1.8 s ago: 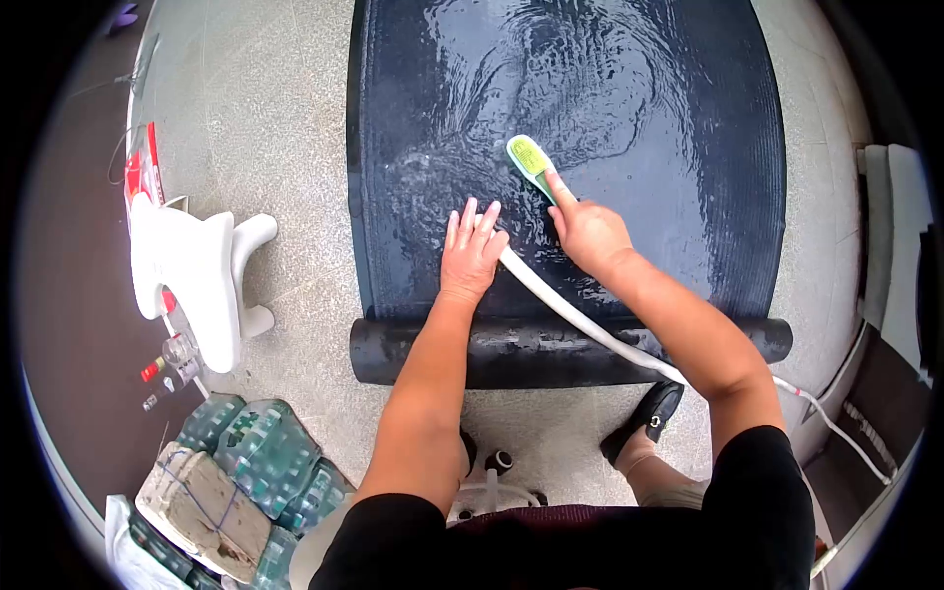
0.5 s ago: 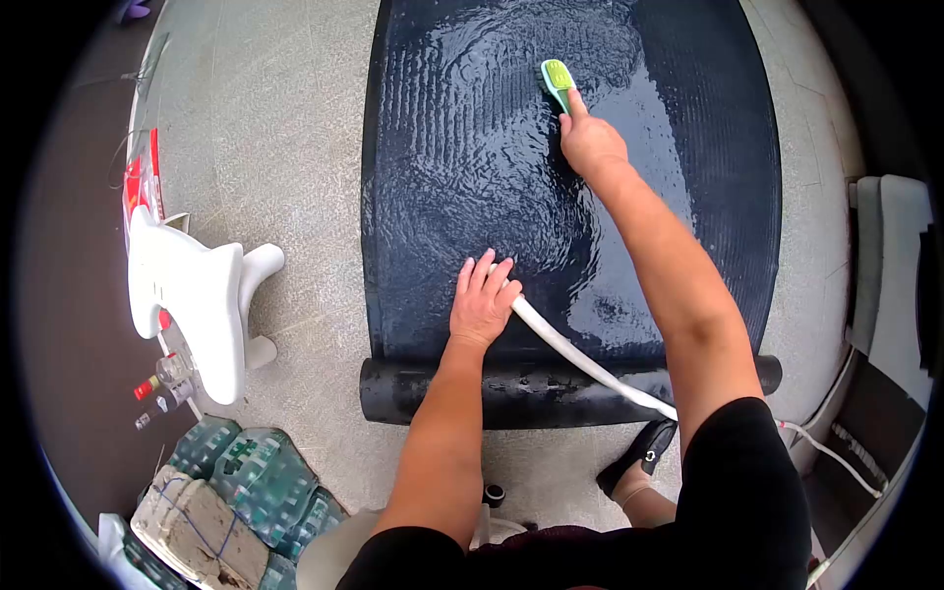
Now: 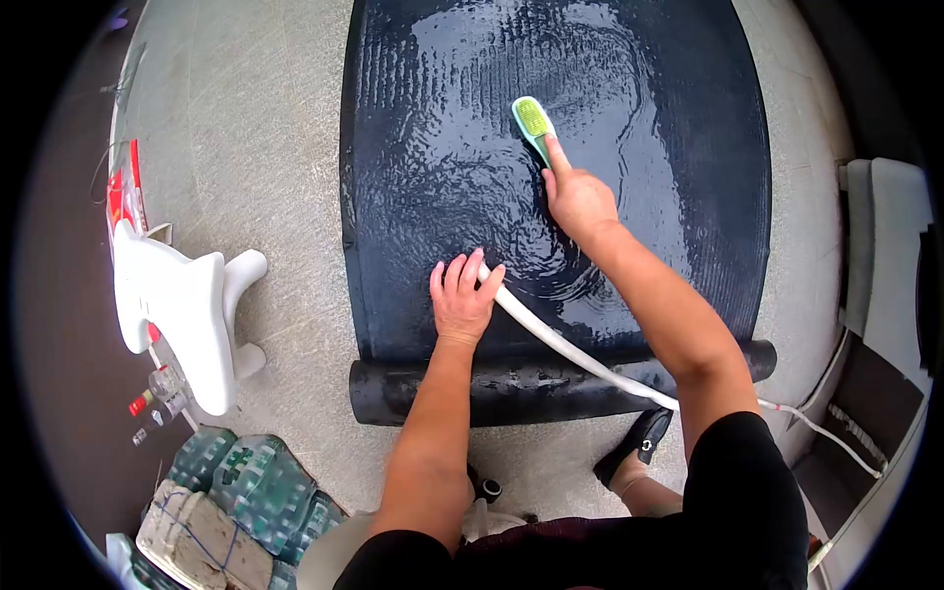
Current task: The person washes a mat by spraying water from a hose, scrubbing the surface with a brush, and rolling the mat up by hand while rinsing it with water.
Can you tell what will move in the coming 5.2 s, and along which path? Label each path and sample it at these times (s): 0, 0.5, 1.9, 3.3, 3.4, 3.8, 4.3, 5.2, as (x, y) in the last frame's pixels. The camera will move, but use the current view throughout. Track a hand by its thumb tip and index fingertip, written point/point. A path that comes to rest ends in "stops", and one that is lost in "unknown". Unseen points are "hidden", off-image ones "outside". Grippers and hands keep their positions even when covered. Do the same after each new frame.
green scrub brush: (537, 131) (422, 169) (379, 143) (596, 295) (655, 422) (700, 504) (597, 548) (597, 548)
white water hose: (590, 364) (575, 357) (574, 355) (599, 373) (611, 380) (616, 421) (611, 454) (654, 535)
left hand: (497, 283)/(500, 269) (490, 284)/(492, 272) (485, 281)/(492, 272) (487, 282)/(491, 272) (486, 280)/(492, 269) (456, 342)/(465, 334) (483, 366)/(490, 362) (380, 419)/(374, 397)
right hand: (549, 178)/(549, 141) (448, 202)/(434, 167) (399, 168)/(390, 140) (627, 300)/(643, 255) (677, 383)/(694, 344) (689, 474)/(699, 469) (681, 492)/(686, 489) (672, 485)/(666, 470)

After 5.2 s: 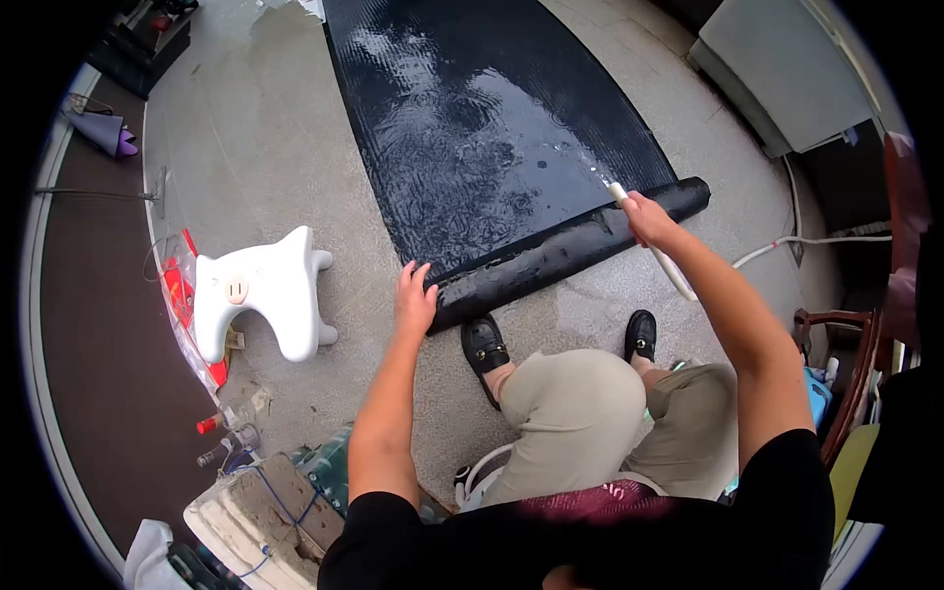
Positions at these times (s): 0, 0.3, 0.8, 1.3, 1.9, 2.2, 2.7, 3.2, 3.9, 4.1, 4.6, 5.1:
white water hose: (681, 286) (686, 303) (673, 292) (719, 299) (726, 310) (713, 286) (698, 267) (684, 249) (662, 218) stops
black rubber mat: (494, 155) (511, 176) (516, 168) (560, 177) (561, 154) (556, 145) (542, 140) (542, 140) (550, 168) (546, 165) (546, 152) (528, 145)
left hand: (435, 288)/(427, 263) (428, 307)/(423, 285) (545, 295)/(534, 245) (532, 289)/(539, 244) (533, 293)/(536, 247) (533, 296)/(534, 248) (511, 201)/(516, 207) (514, 182)/(514, 184) (540, 297)/(539, 249) (528, 299)/(530, 251) (505, 241)/(507, 207) (454, 257)/(421, 218)
right hand: (616, 192)/(622, 209) (649, 198)/(650, 233) (634, 181)/(635, 209) (640, 200)/(635, 218) (663, 208)/(658, 225) (627, 199)/(624, 218) (600, 203)/(601, 224) (576, 186)/(585, 201) (626, 251)/(615, 228) (630, 240)/(616, 222) (621, 202)/(603, 176) (610, 191)/(589, 149)

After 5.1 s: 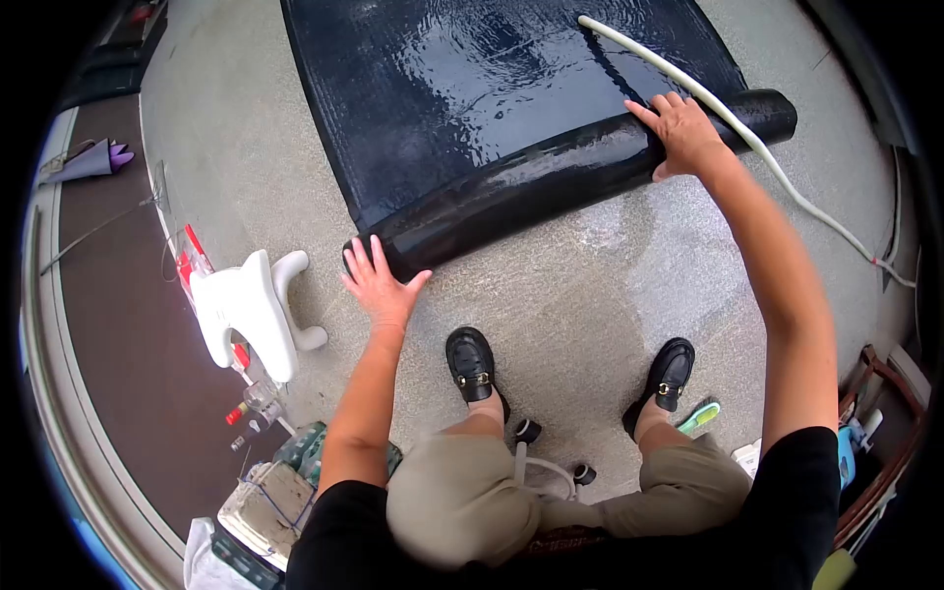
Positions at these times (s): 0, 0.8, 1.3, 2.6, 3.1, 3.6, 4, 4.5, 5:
white water hose: (730, 118) (730, 118) (743, 255) (774, 378) (792, 376) (802, 369) (793, 362) (708, 361) (730, 370)
black rubber mat: (509, 111) (533, 112) (520, 118) (583, 68) (612, 55) (625, 52) (610, 54) (510, 92) (490, 121)
left hand: (424, 272)/(368, 236) (355, 250)/(365, 259) (420, 223)/(393, 207) (686, 180)/(715, 163) (753, 149)/(784, 128) (768, 146)/(786, 118) (720, 167)/(741, 157) (439, 259)/(408, 217) (406, 274)/(375, 225)
right hand: (660, 178)/(631, 103) (660, 131)/(664, 83) (690, 232)/(695, 208) (737, 345)/(751, 350) (770, 339)/(779, 349) (785, 324)/(790, 334) (771, 320)/(778, 331) (663, 372)/(684, 359) (681, 358)/(699, 357)

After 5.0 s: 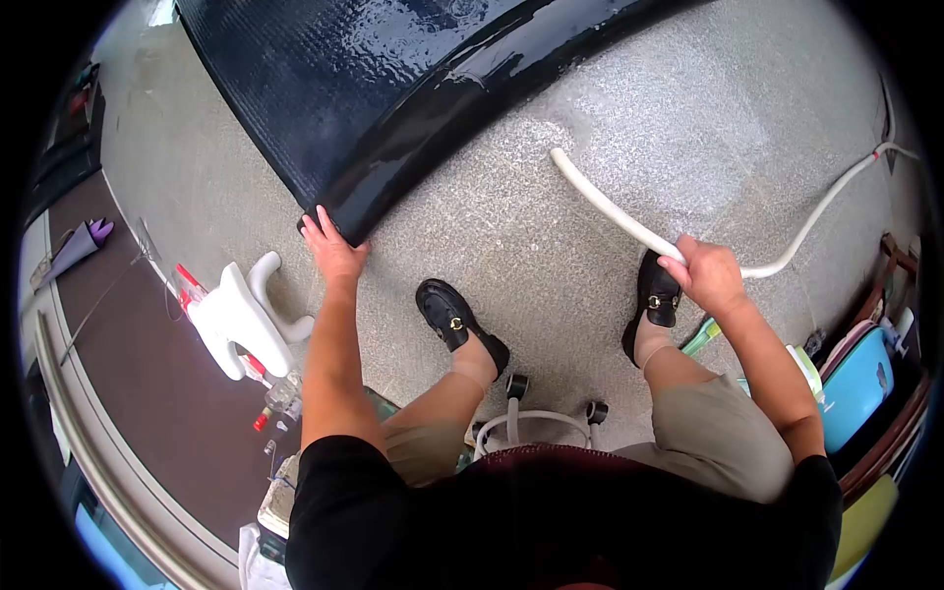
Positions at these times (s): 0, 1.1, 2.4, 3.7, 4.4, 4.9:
white water hose: (723, 270) (710, 268) (710, 268) (692, 276) (666, 160) (666, 160)
black rubber mat: (391, 74) (421, 30) (441, 79) (346, 36) (322, 87) (322, 87)
left hand: (360, 243)/(313, 206) (305, 239)/(322, 236) (335, 278)/(346, 295) (363, 247)/(337, 193) (372, 257)/(334, 206) (383, 269)/(343, 216)
right hand: (656, 264)/(681, 260) outside (736, 20)/(760, 43) (640, 282)/(650, 260) (481, 351)/(459, 326) (527, 479)/(523, 450)

